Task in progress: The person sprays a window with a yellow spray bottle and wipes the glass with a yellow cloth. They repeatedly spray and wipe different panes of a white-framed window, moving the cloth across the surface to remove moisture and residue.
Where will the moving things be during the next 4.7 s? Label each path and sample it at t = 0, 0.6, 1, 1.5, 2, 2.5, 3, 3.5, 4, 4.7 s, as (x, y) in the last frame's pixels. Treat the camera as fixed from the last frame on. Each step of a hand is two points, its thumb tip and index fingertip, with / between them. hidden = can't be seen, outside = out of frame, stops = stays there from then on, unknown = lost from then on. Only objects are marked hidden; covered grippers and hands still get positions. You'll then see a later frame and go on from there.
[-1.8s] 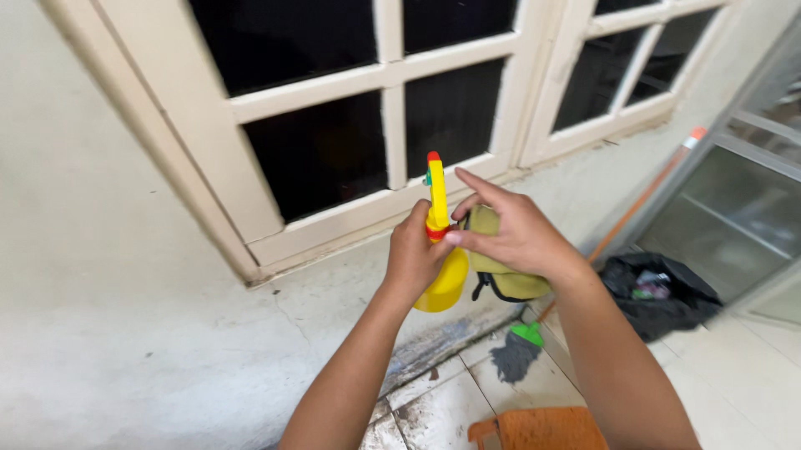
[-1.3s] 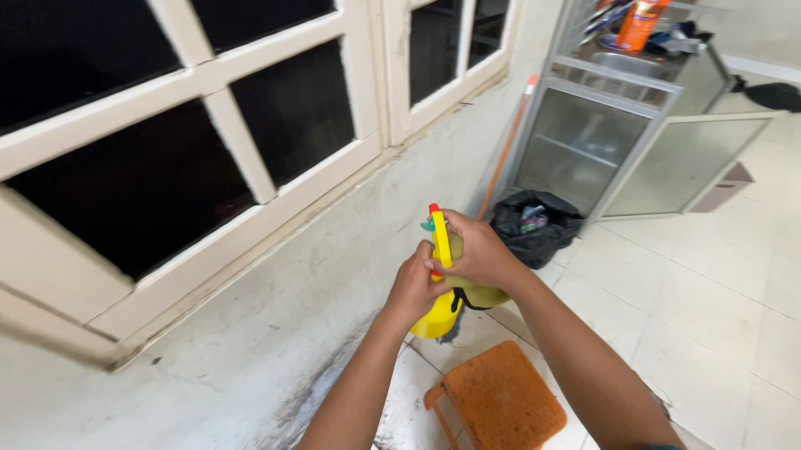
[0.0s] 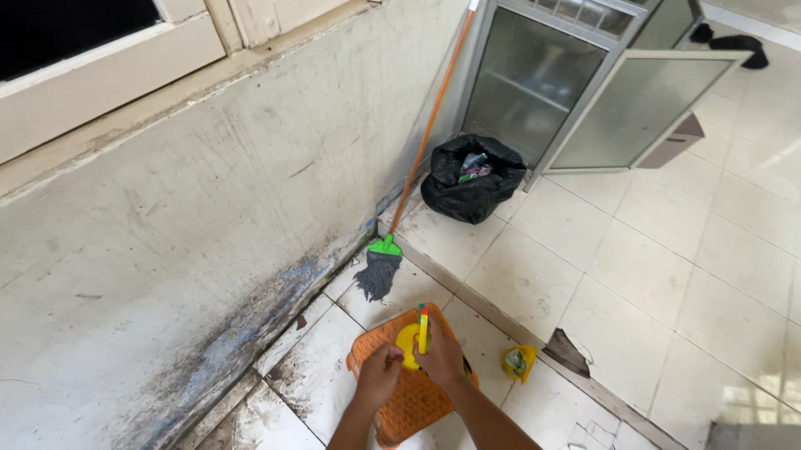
yellow spray bottle: (414, 342) (412, 351) (409, 372) (409, 372) hidden hidden hidden hidden hidden hidden
yellow cloth with black trim: (468, 373) (467, 372) (384, 391) (212, 432) outside outside outside outside outside outside
left hand: (399, 361)/(402, 355) (397, 380)/(401, 376) (337, 397)/(340, 393) (200, 403)/(195, 385) outside outside outside outside unknown
right hand: (414, 343)/(431, 310) (413, 353)/(423, 317) (429, 379)/(450, 357) (193, 378)/(197, 342) outside outside outside outside unknown

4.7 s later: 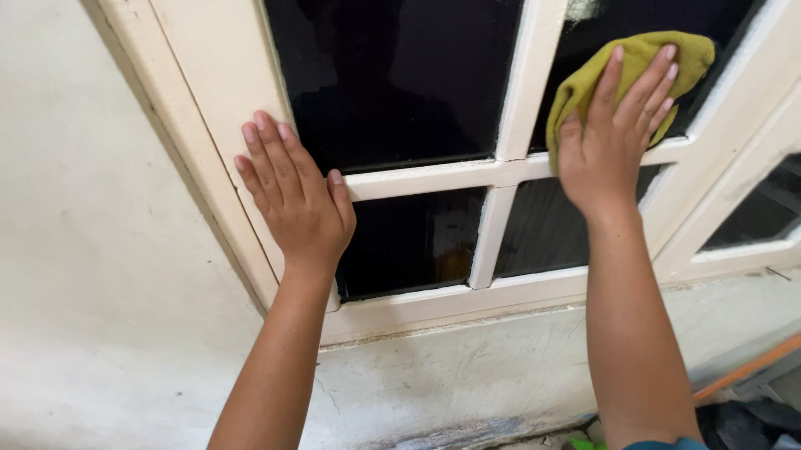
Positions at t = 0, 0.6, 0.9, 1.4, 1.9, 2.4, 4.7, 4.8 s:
yellow cloth with black trim: (622, 95) (643, 83) (655, 101) (683, 70) (682, 46) (702, 34) outside outside
left hand: (323, 167)/(279, 126) (321, 171)/(277, 130) (322, 176)/(269, 132) (325, 177)/(270, 128) (356, 165)/(302, 120) (537, 139)/(550, 86) (306, 55)/outside outside
right hand: (576, 112)/(621, 57) (597, 91)/(650, 39) (595, 114)/(651, 61) (617, 90)/(676, 31) (609, 81)/(654, 11) (628, 46)/outside outside outside

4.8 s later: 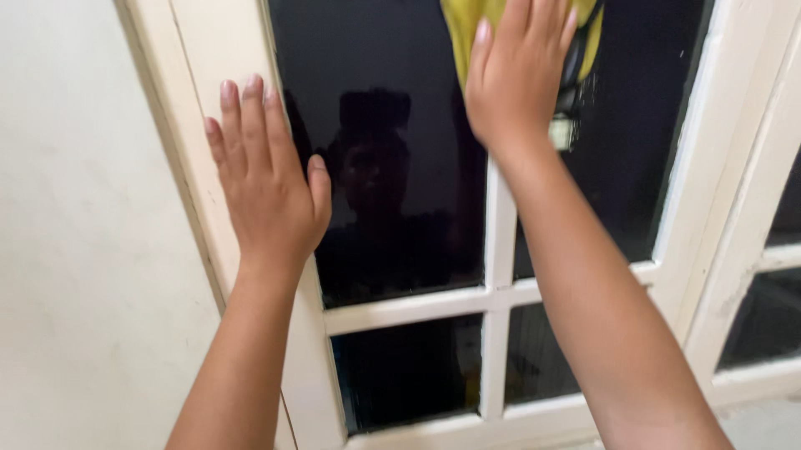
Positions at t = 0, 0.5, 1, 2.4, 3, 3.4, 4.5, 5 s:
yellow cloth with black trim: (523, 40) (482, 19) (405, 31) (345, 25) (364, 48) (342, 43) (333, 19) (277, 3)
left hand: (311, 162)/(270, 98) (317, 121)/(264, 48) (299, 124)/(260, 54) (282, 147)/(264, 76) (274, 145)/(256, 77) (275, 138)/(251, 74) (246, 88)/(196, 16) (220, 71)/outside
right hand: (483, 23)/outside (435, 29)/outside (367, 50)/outside (316, 44)/outside (330, 67)/outside (321, 69)/outside (316, 6)/outside outside

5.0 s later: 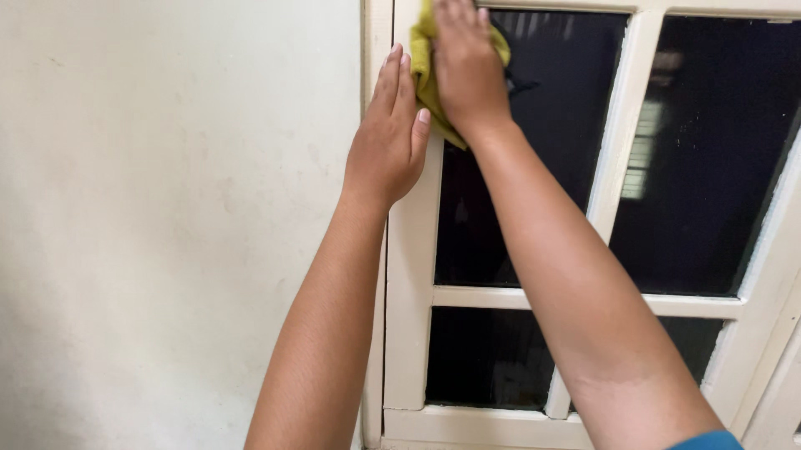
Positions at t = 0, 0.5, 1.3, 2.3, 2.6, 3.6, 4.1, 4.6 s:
yellow cloth with black trim: (456, 67) (472, 149) (504, 92) (580, 104) (575, 103) (545, 167) (522, 170) (501, 178)
left hand: (421, 110)/(403, 57) (441, 137)/(430, 87) (432, 172)/(427, 123) (436, 168)/(441, 117) (439, 168)/(444, 118) (426, 179)/(436, 125) (443, 192)/(455, 141) (437, 212)/(446, 162)
right hand: (442, 42)/outside (408, 172)/(426, 114) (476, 89)/(473, 18) (543, 72)/(606, 26) (544, 63)/(620, 28) (516, 180)/(529, 118) (496, 179)/(498, 126) (470, 175)/(473, 141)

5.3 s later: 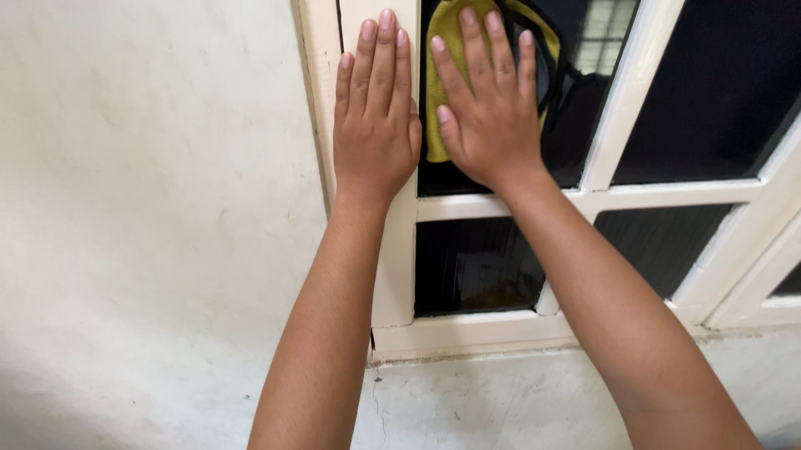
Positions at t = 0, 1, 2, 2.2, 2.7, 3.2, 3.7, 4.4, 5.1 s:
yellow cloth with black trim: (488, 77) (485, 113) (494, 121) (506, 105) (494, 113) (538, 108) (505, 150) (523, 144) (511, 177)
left hand: (391, 99)/(396, 32) (391, 127)/(399, 63) (396, 126)/(408, 61) (398, 129)/(406, 60) (398, 126)/(406, 60) (390, 143)/(397, 75) (376, 142)/(381, 76) (375, 140)/(380, 76) (370, 139)/(375, 72)
right hand: (444, 96)/(438, 31) (430, 165)/(435, 76) (438, 188)/(443, 88) (447, 181)/(452, 74) (434, 187)/(443, 82) (465, 167)/(492, 66) (440, 141)/(535, 108) (457, 116)/(565, 77) (460, 181)/(534, 141)

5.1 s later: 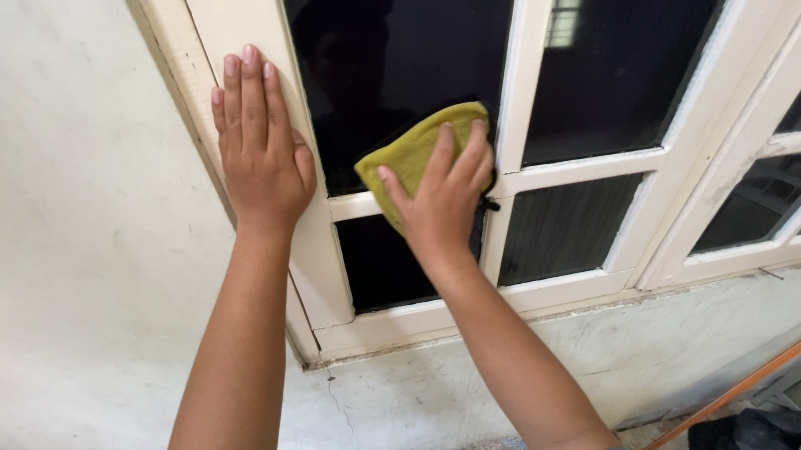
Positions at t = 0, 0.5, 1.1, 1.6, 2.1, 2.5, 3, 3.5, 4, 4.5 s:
yellow cloth with black trim: (428, 162) (440, 157) (383, 94) (370, 118) (370, 124) (366, 65) (371, 60) (418, 97) (444, 92) (414, 113)
right hand: (378, 171)/(447, 125) (402, 169)/(456, 116) (345, 164)/(337, 47) (331, 188)/(309, 82) (327, 205)/(310, 97) (332, 168)/(305, 12) (330, 160)/(315, 10) (367, 162)/(371, 64) (383, 143)/(404, 58) (364, 163)/(366, 83)

